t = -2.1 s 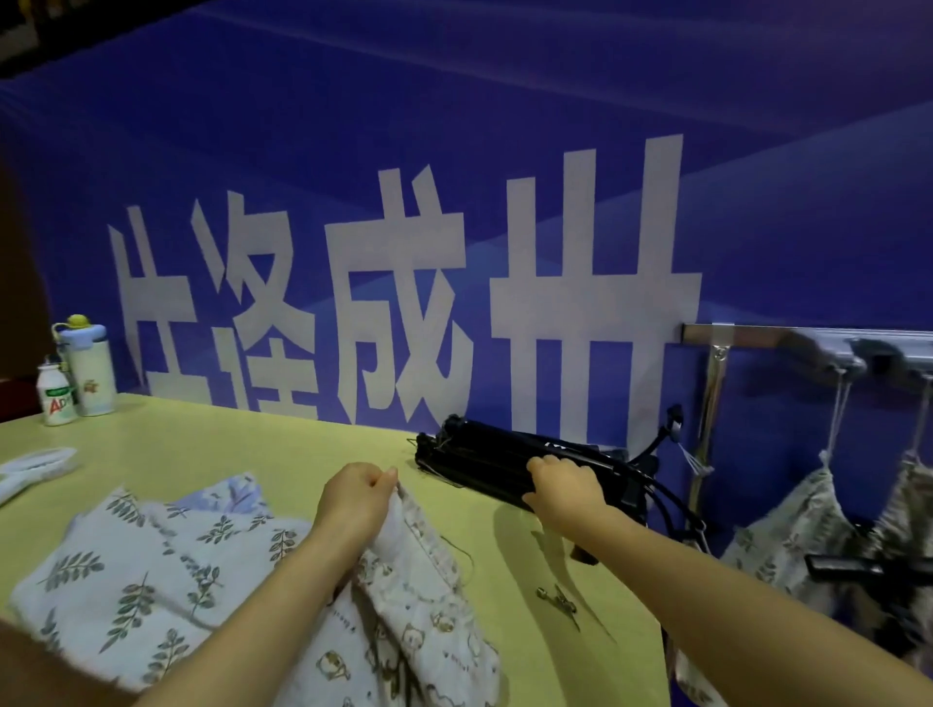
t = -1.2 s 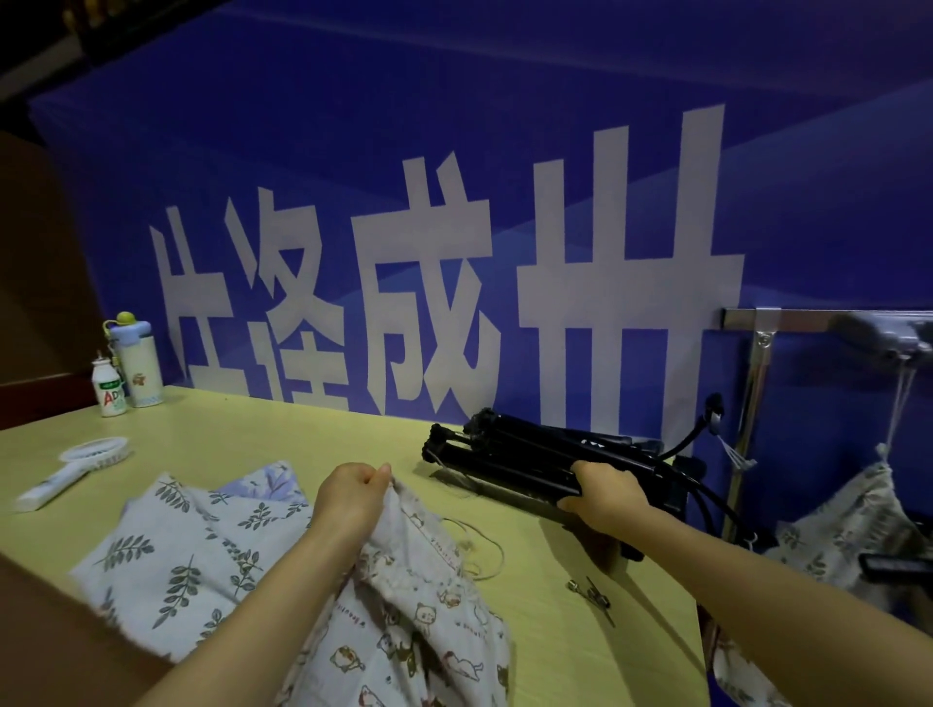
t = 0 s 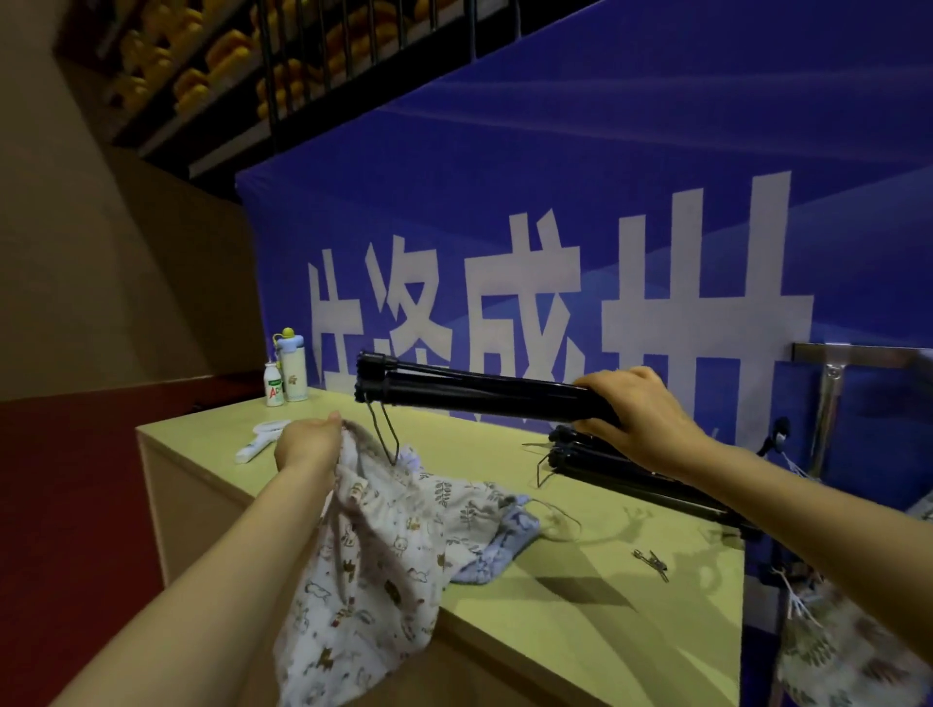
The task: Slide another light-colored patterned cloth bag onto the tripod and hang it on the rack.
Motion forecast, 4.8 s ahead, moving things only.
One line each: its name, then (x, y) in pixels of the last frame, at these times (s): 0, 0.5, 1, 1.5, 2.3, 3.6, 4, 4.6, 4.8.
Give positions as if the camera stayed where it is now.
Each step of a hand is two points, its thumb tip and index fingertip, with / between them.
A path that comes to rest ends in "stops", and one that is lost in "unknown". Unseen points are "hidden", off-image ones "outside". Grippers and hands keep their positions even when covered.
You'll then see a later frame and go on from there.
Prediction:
white animal-print drawstring bag: (364, 561) (327, 579) (399, 596) (450, 619) (549, 637) hidden hidden outside outside
black hand pump: (532, 399) (499, 438) (487, 438) (445, 390) (472, 471) hidden hidden outside outside
left hand: (338, 413)/(338, 433) (329, 382)/(334, 414) (435, 397)/(429, 434) (414, 413)/(430, 429) (446, 453)/(476, 456) unknown
right hand: (573, 417)/(569, 390) (544, 440)/(532, 406) (512, 435)/(490, 417) (474, 422)/(459, 380) (550, 446)/(551, 461) outside outside outside outside

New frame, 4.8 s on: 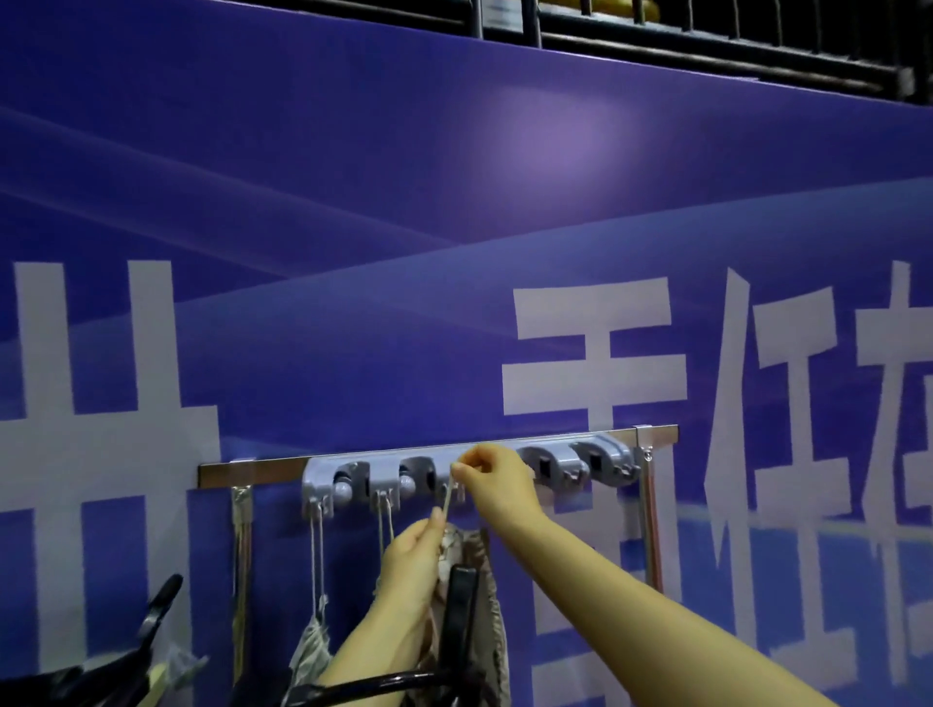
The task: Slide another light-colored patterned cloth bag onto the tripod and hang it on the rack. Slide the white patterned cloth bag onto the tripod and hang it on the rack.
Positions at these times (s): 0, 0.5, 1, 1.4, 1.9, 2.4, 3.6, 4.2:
white animal-print drawstring bag: (484, 620) (462, 612) (445, 671) outside stops
black hand pump: (456, 641) (460, 634) (382, 700) outside stops
left hand: (441, 506)/(462, 528) (444, 538)/(463, 561) (367, 617)/(383, 634) (275, 650)/outside outside unknown
right hand: (457, 465)/(456, 473) (462, 495)/(459, 514) (459, 525)/(446, 548) (381, 560)/(373, 569) (143, 651)/(159, 672) outside outside outside

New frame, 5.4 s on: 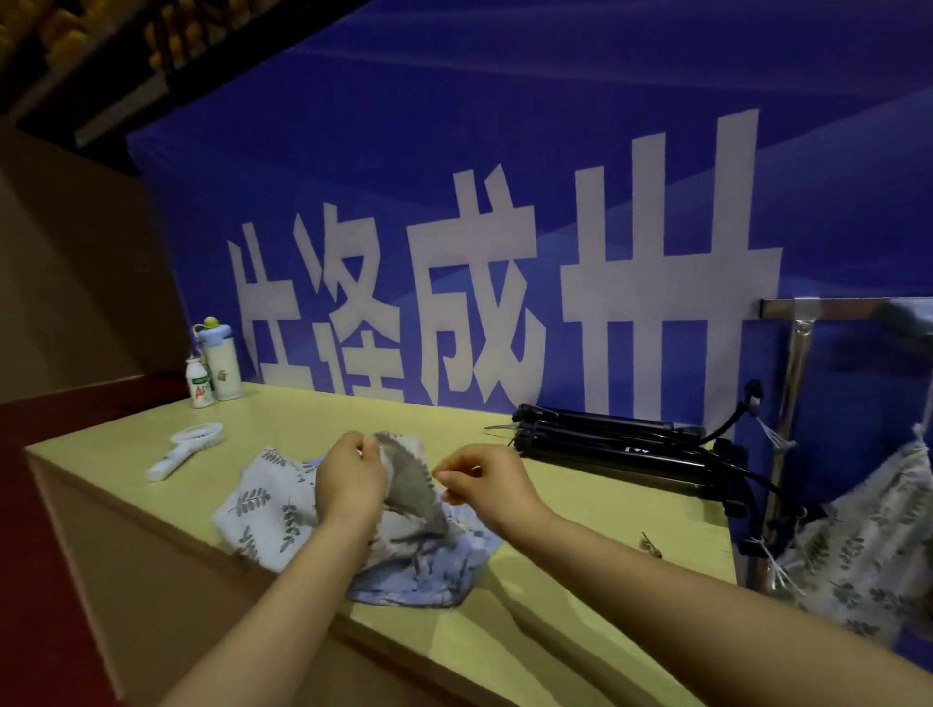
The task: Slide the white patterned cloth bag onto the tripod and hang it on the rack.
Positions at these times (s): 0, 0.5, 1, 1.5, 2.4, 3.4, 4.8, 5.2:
white leaf-print drawstring bag: (299, 518) (255, 670) (457, 597) (503, 546) (488, 546) (331, 639) (425, 672) (464, 613)
black hand pump: (620, 458) (620, 458) (620, 458) (597, 447) (590, 426) (472, 437) (387, 359) (395, 438)
left hand: (364, 431)/(374, 454) (262, 376)/(273, 414) (404, 395)/(413, 414) (463, 407)/(471, 424) (442, 426)/(453, 444) (316, 387)/(315, 416) (303, 406)/(320, 417) (320, 425)/(335, 442)

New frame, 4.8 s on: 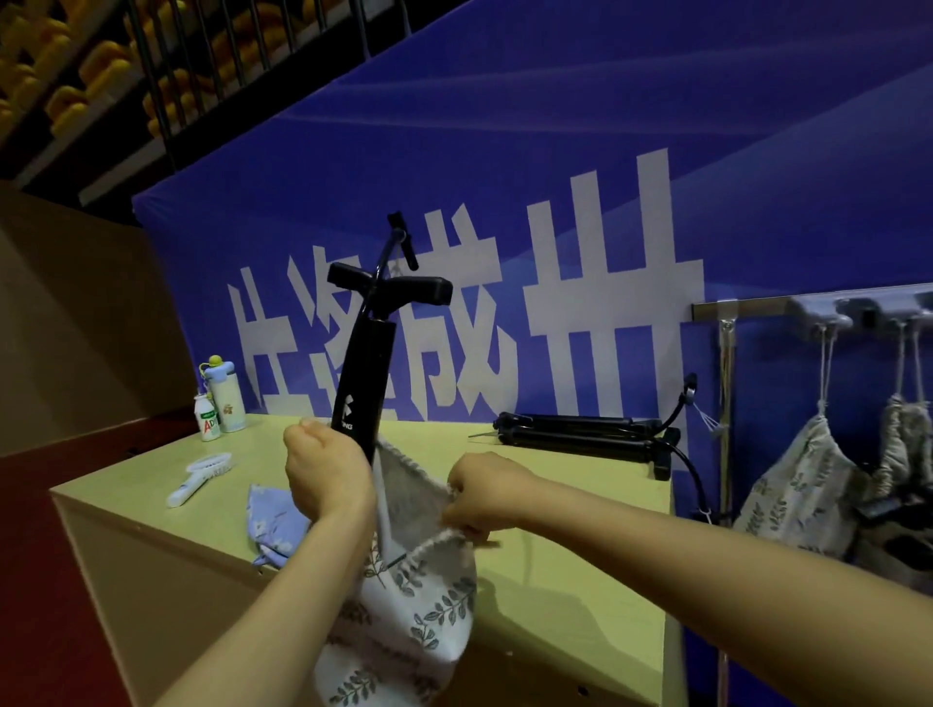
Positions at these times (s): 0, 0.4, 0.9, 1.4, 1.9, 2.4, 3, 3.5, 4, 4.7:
white leaf-print drawstring bag: (401, 612) (428, 567) (460, 584) (577, 596) outside outside outside outside outside outside
black hand pump: (364, 379) (377, 442) (444, 453) (597, 470) outside outside outside outside outside hidden
left hand: (298, 419)/(313, 428) (312, 433)/(327, 448) (441, 391)/(442, 439) (575, 378)/(572, 425) (918, 353)/(850, 400) outside outside outside outside (932, 380)/outside
right hand: (444, 515)/(465, 524) (441, 424)/(453, 436) (467, 411)/(463, 418) (600, 348)/(610, 351) outside outside outside outside outside outside

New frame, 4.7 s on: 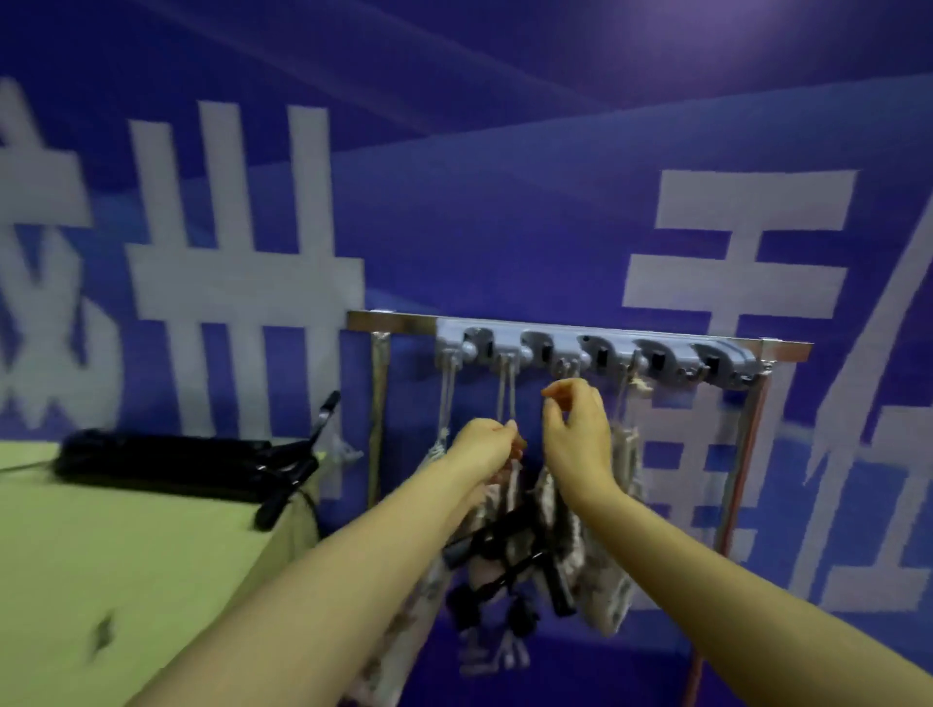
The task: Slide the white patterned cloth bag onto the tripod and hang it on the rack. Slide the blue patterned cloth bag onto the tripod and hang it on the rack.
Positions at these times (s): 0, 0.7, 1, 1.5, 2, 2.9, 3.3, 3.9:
small metal inflation needle: hidden (85, 645) (88, 631) (97, 633) (99, 616) hidden hidden hidden
left hand: (512, 420)/(527, 445) outside outside outside outside outside outside outside
right hand: (553, 398)/(545, 394) (95, 617)/(132, 582) (88, 621)/(120, 604) (121, 617)/(122, 614) (120, 603)/(125, 591) outside outside outside

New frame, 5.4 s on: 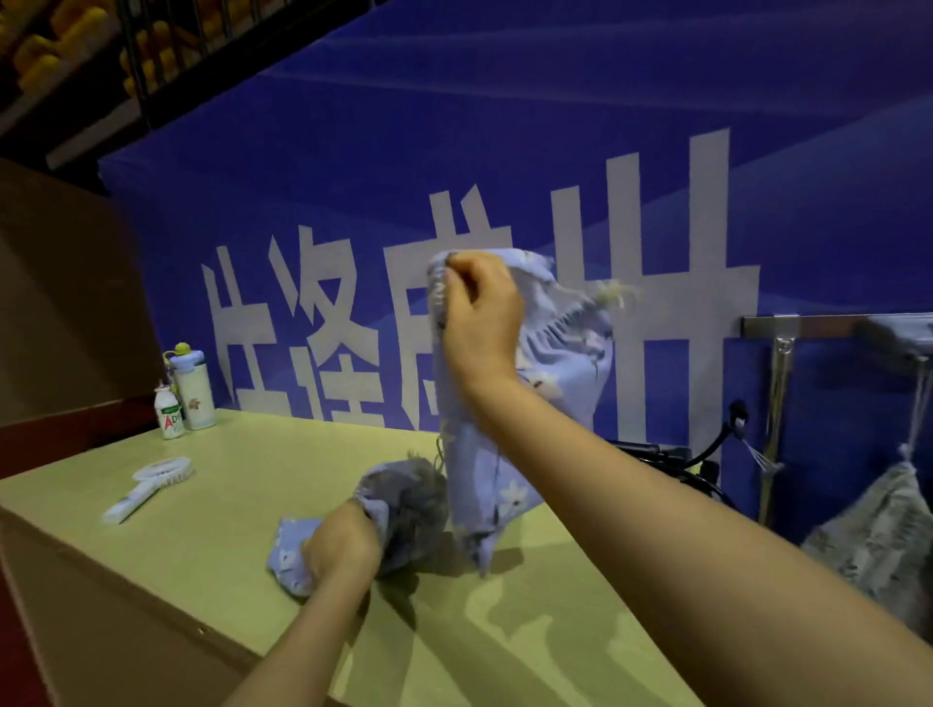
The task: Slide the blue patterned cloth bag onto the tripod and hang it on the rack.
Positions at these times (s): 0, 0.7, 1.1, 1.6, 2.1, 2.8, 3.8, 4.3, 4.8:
blue floral drawstring bag: (510, 401) (442, 517) outside outside outside (482, 630) (477, 600) outside outside
blue floral drawstring bag: (372, 525) (347, 578) stops
black hand pump: (603, 469) (603, 469) (603, 469) (603, 469) (603, 469) (603, 469) (576, 445) (541, 404) (428, 499)
left hand: (364, 505)/(366, 521) (319, 303)/(340, 358) (112, 472)/(84, 541) outside outside (450, 501)/(440, 546) (443, 476)/(437, 510) (284, 482)/(278, 536) (189, 463)/(188, 524)
right hand: (458, 270)/(445, 268) (352, 291)/(342, 302) (91, 377)/(83, 406) outside outside (559, 484)/(560, 486) (594, 460)/(602, 440) (590, 441)/(587, 408) (518, 517)/(492, 455)

